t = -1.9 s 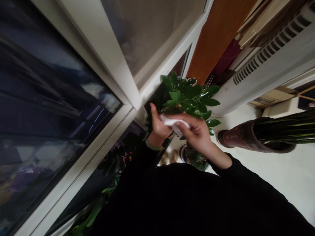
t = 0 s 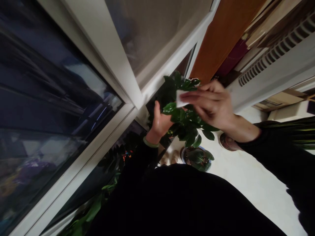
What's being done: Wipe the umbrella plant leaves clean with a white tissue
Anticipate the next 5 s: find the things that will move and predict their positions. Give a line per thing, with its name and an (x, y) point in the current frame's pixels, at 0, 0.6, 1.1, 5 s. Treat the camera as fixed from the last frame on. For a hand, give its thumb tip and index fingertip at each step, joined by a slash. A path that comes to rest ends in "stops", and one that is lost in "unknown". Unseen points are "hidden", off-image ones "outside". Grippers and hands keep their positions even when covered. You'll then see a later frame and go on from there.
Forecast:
white tissue: (182, 98) (194, 82) (179, 98) (232, 182)
right hand: (190, 103)/(180, 101) (204, 81)/(189, 80) (180, 101)/(178, 97) (229, 179)/(235, 182)

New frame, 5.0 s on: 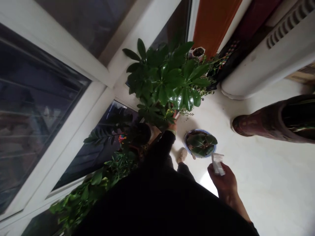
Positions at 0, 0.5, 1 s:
white tissue: (218, 164) (209, 156) (201, 149)

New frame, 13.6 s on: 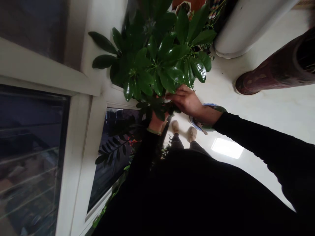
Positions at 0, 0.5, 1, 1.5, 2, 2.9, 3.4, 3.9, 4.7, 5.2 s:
white tissue: (168, 98) (181, 97) (192, 96) (191, 114) (144, 104) (172, 121) (159, 105) (183, 107) (157, 122) (178, 117)
right hand: (171, 99)/(165, 100) (170, 87)/(170, 90) (194, 90)/(195, 89) (190, 114)/(190, 107) (151, 105)/(143, 106) (182, 123)/(168, 120) (169, 109)/(155, 107) (191, 109)/(182, 104) (167, 128)/(152, 122) (187, 121)/(175, 115)

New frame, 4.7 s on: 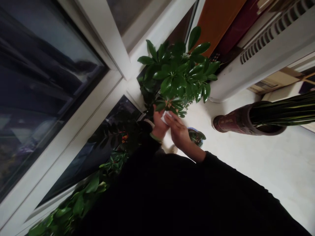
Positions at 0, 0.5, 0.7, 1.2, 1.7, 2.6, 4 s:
white tissue: (166, 118) (187, 117) (190, 106) (188, 108) (187, 108) (184, 109) (175, 117)
left hand: (155, 104)/(168, 96) (152, 102)/(169, 96) (153, 102)/(173, 97) (153, 101)/(172, 96) (153, 101)/(171, 96) (155, 97)/(170, 97) (150, 97)/(166, 95)
right hand: (171, 126)/(162, 117) (193, 121)/(186, 114) (197, 112)/(189, 103) (194, 116)/(185, 107) (193, 115)/(186, 106) (189, 111)/(184, 103) (179, 114)/(174, 110)

